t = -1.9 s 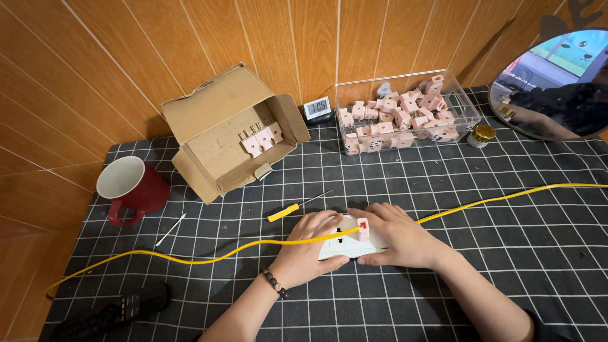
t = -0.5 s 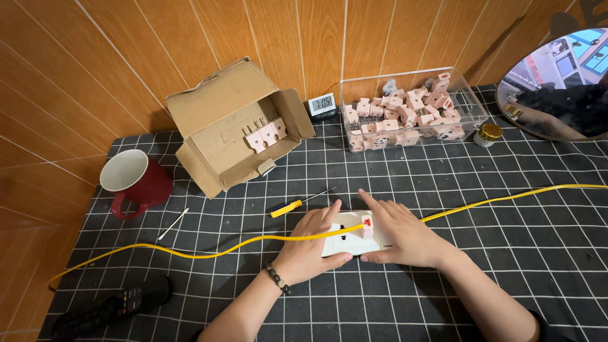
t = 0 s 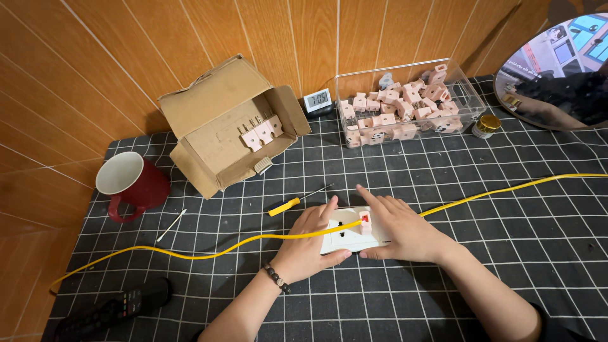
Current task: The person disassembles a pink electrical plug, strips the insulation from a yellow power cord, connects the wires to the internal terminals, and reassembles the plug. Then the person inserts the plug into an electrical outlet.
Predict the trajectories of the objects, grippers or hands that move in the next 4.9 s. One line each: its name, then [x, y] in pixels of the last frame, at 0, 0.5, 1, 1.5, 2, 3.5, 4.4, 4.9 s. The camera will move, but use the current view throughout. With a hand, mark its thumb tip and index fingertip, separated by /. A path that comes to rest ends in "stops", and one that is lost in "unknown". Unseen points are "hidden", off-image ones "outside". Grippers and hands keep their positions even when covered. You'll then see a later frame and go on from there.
pink electrical plug: [365, 222] [365, 222] [365, 222] [365, 222] [361, 230] [340, 224] stops
yellow power cord: [197, 257] [197, 257] [197, 257] [197, 257] [196, 262] [186, 243] [185, 254] [185, 254]
left hand: [347, 254]/[335, 200] [348, 254]/[339, 201] [348, 253]/[340, 201] [348, 252]/[345, 209] [359, 266]/[375, 240] [330, 237]/[339, 245] [350, 248]/[338, 200] [350, 246]/[334, 194]
right hand: [360, 258]/[359, 187] [362, 256]/[356, 194] [361, 256]/[355, 197] [362, 256]/[354, 200] [358, 258]/[349, 200] [356, 259]/[349, 208] [359, 254]/[354, 204] [358, 256]/[353, 204]

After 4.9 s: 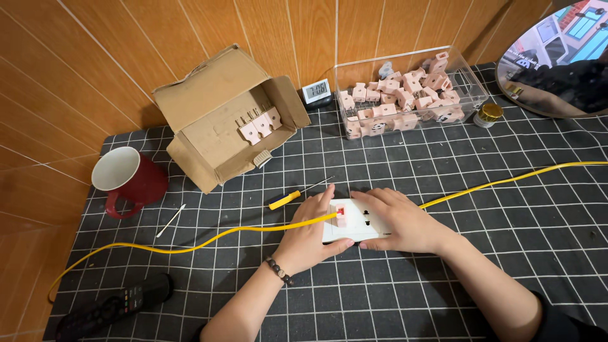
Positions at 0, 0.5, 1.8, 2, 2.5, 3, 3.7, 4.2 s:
pink electrical plug: [341, 216] [341, 216] [339, 218] [341, 217] [324, 209] [324, 203] [356, 218] [388, 187]
white electrical outlet: [355, 220] [355, 220] [355, 222] [356, 222] [352, 224] [419, 162] [443, 159] [443, 159]
yellow power cord: [184, 251] [184, 251] [184, 251] [185, 248] [180, 240] [177, 241] [198, 234] [222, 239]
left hand: [351, 239]/[334, 187] [352, 241]/[340, 192] [352, 243]/[342, 200] [349, 228]/[348, 204] [323, 211]/[329, 202] [324, 213]/[326, 192] [338, 218]/[353, 209] [295, 194]/[297, 188]
right hand: [359, 248]/[353, 196] [360, 249]/[353, 192] [360, 251]/[350, 199] [359, 252]/[349, 198] [356, 254]/[348, 201] [407, 183]/[439, 154] [364, 205]/[349, 215] [400, 171]/[377, 178]

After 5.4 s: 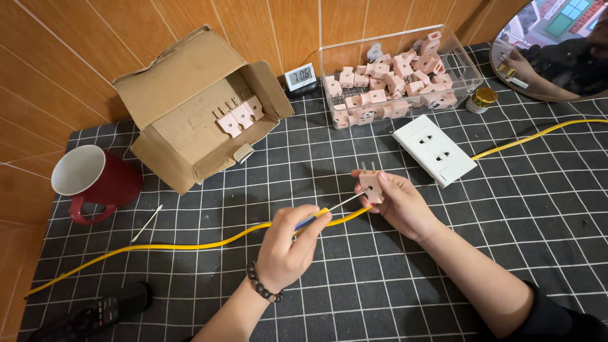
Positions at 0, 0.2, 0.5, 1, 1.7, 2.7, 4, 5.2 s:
left hand: [317, 221]/[327, 213] [316, 218]/[326, 206] [327, 223]/[328, 202] [322, 219]/[320, 201] [313, 221]/[327, 210] [311, 211]/[322, 201] [307, 210]/[316, 200] [307, 209]/[312, 197]
right hand: [378, 174]/[352, 175] [372, 181]/[357, 175] [375, 178]/[360, 173] [383, 170]/[362, 166] [386, 168]/[356, 170] [374, 179]/[367, 164] [366, 186]/[362, 171] [363, 187]/[360, 175]

